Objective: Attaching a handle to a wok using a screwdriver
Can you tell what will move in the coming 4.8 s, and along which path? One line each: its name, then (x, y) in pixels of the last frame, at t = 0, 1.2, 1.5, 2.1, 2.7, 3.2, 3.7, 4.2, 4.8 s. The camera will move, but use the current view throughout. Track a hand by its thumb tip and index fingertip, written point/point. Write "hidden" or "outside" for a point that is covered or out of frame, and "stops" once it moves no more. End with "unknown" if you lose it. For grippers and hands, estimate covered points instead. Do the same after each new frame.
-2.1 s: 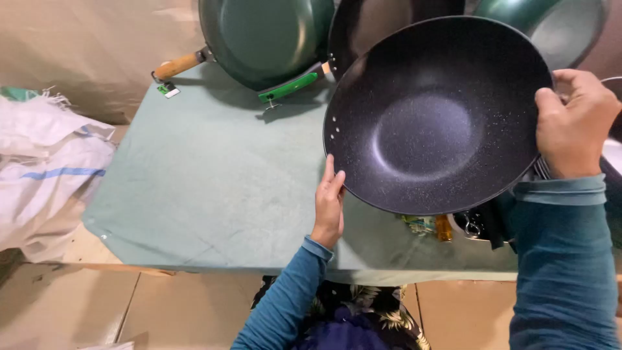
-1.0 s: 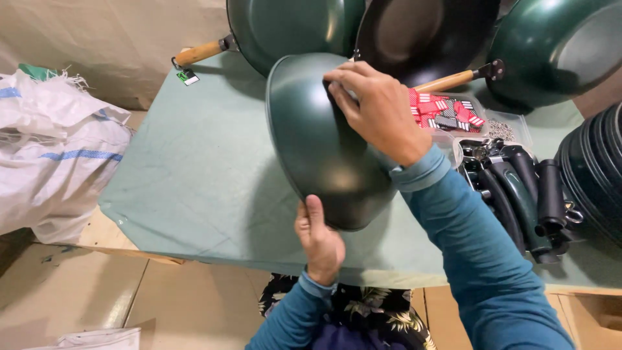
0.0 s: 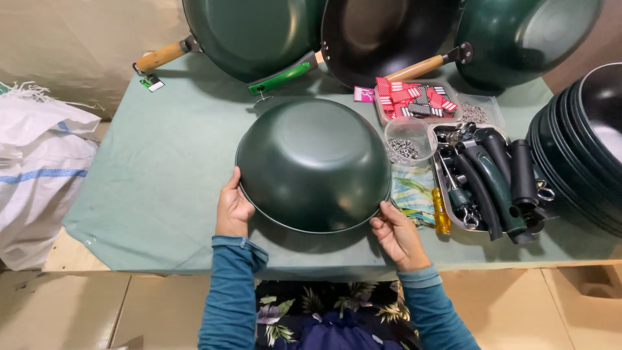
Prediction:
dark green wok with black interior: (313, 165) (311, 142) (311, 143) (312, 143) (310, 145) stops
green and yellow patterned cloth: (413, 192) (413, 192) (414, 187) (394, 219) (329, 236) (319, 235) (312, 231) (310, 226) (308, 224)
left hand: (238, 166)/(250, 163) (288, 199)/(281, 188) (288, 201)/(279, 189) (287, 200)/(277, 188) (290, 202)/(279, 190) (288, 203)/(281, 192) (288, 206)/(282, 194) (301, 216)/(280, 208) (379, 181)/(382, 165)
right hand: (383, 204)/(383, 206) (401, 203)/(414, 183) (415, 202)/(409, 181) (392, 220)/(394, 202) (337, 228)/(340, 216) (316, 239)/(323, 216) (311, 228)/(316, 219) (313, 231)/(314, 218) (393, 180)/(390, 169)

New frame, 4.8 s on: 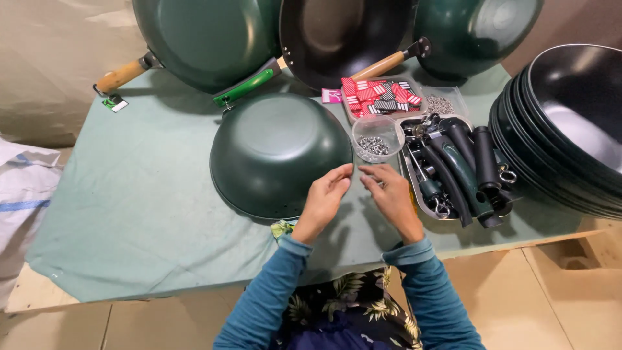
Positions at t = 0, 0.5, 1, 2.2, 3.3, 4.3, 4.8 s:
green and black handle with metal bracket: (459, 169) (459, 169) hidden (450, 139) (282, 123) (292, 139) (292, 139)
left hand: (348, 180)/(350, 164) (379, 145)/(383, 134) (402, 136)/(410, 129) (411, 158)/(421, 140) (272, 129)/(276, 121) (368, 141)/(377, 128) (355, 135)/(364, 127)
right hand: (362, 177)/(359, 167) (406, 143)/(398, 134) (419, 125)/(415, 118) (443, 152)/(457, 133) (278, 127)/(288, 108) (366, 130)/(363, 129) (358, 146)/(362, 139)

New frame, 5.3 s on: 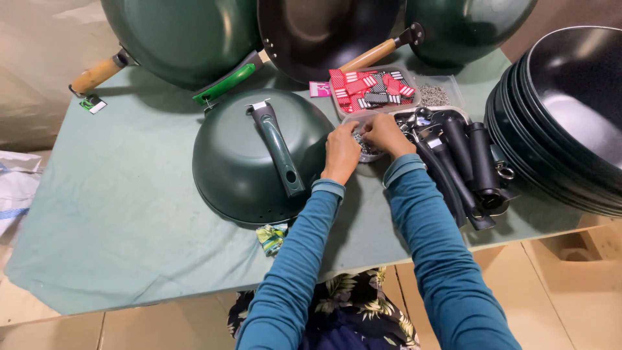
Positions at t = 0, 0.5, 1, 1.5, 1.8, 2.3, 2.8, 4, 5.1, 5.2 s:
green and black handle with metal bracket: (277, 148) (277, 148) (277, 148) (277, 148) (277, 148) (277, 148) (277, 148) (274, 150) (337, 234) (336, 242)
left hand: (348, 134)/(358, 124) (365, 133)/(372, 123) (365, 133)/(369, 121) (365, 131)/(368, 119) (354, 131)/(362, 121) (354, 133)/(363, 123) (361, 136)/(367, 125) (290, 175)/(268, 153) (260, 221)/(269, 217) (262, 220)/(267, 217)
right hand: (365, 135)/(364, 134) (374, 127)/(372, 125) (380, 137)/(373, 126) (377, 134)/(372, 121) (374, 126)/(371, 118) (369, 129)/(369, 127) (365, 126)/(368, 131) (316, 145)/(307, 144) (331, 228)/(323, 236) (329, 237)/(322, 242)

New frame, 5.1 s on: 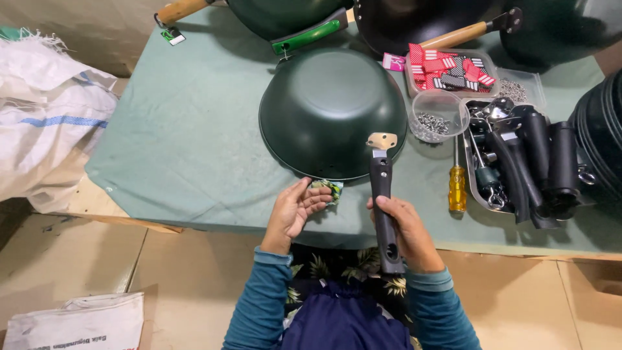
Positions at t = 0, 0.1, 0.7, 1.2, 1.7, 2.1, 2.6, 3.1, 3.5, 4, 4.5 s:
green and yellow patterned cloth: (329, 191) (329, 191) (329, 191) hidden hidden hidden (395, 182) (418, 174) stops
green and black handle with metal bracket: (384, 204) (383, 210) (374, 236) (347, 231) (346, 225) (346, 225) (347, 227) (351, 229) (348, 233) stops
left hand: (306, 181)/(312, 180) (307, 181)/(311, 180) (329, 168)/(346, 176) (337, 174)/(347, 176) (340, 159)/(345, 160) (340, 157)/(339, 152) (341, 159)/(340, 153) (340, 160)/(348, 161) (338, 167)/(345, 166) (338, 169)/(345, 169) (337, 169)/(344, 173)
right hand: (379, 197)/(368, 204) (376, 205)/(367, 210) (364, 235)/(352, 229) (338, 229)/(329, 225) (371, 198)/(346, 202) (344, 204)/(353, 199) (424, 194)/(422, 186) (377, 211)/(337, 231) (346, 218)/(334, 242) stops

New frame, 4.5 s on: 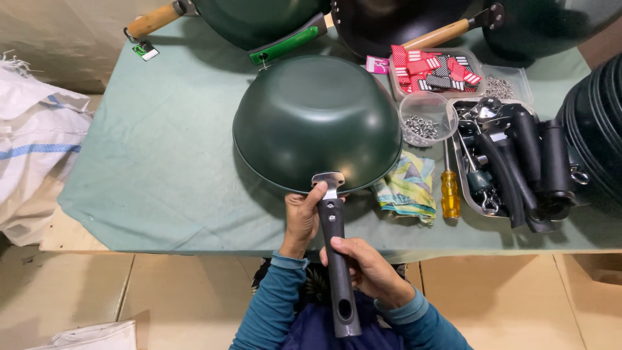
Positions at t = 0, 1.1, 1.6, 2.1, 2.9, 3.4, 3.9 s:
small silver screw: hidden (388, 195) (373, 209) (341, 200) hidden hidden hidden
right hand: (331, 238)/(323, 264) (392, 202)/(386, 180) (381, 209)/(372, 202) (347, 200)/(346, 194) (337, 171)/(338, 166) (332, 163)/(333, 156) (334, 165)/(335, 158)

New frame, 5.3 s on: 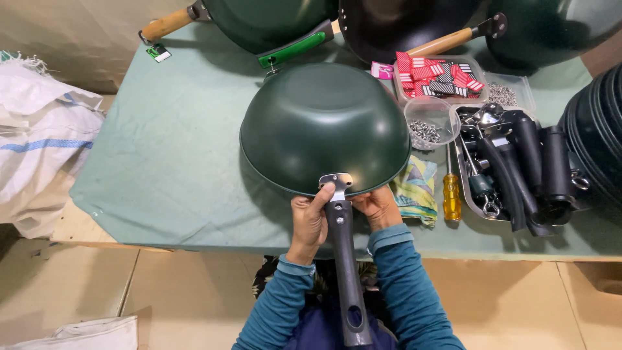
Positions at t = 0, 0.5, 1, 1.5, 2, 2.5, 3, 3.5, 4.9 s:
left hand: (335, 181)/(334, 178) (337, 186)/(337, 184) (341, 181)/(340, 179) (341, 182)/(341, 182) (337, 186)/(336, 185) (335, 187)/(335, 185) (338, 186)/(338, 183) (338, 187)/(337, 183) (329, 192)/(332, 191)
right hand: (352, 179)/(354, 170) (353, 179)/(356, 171) (383, 215)/(367, 200) (395, 188)/(389, 186) (350, 183)/(340, 174) (340, 180)/(332, 178) (341, 178)/(333, 180) (344, 177)/(333, 182) (339, 180)/(338, 181)

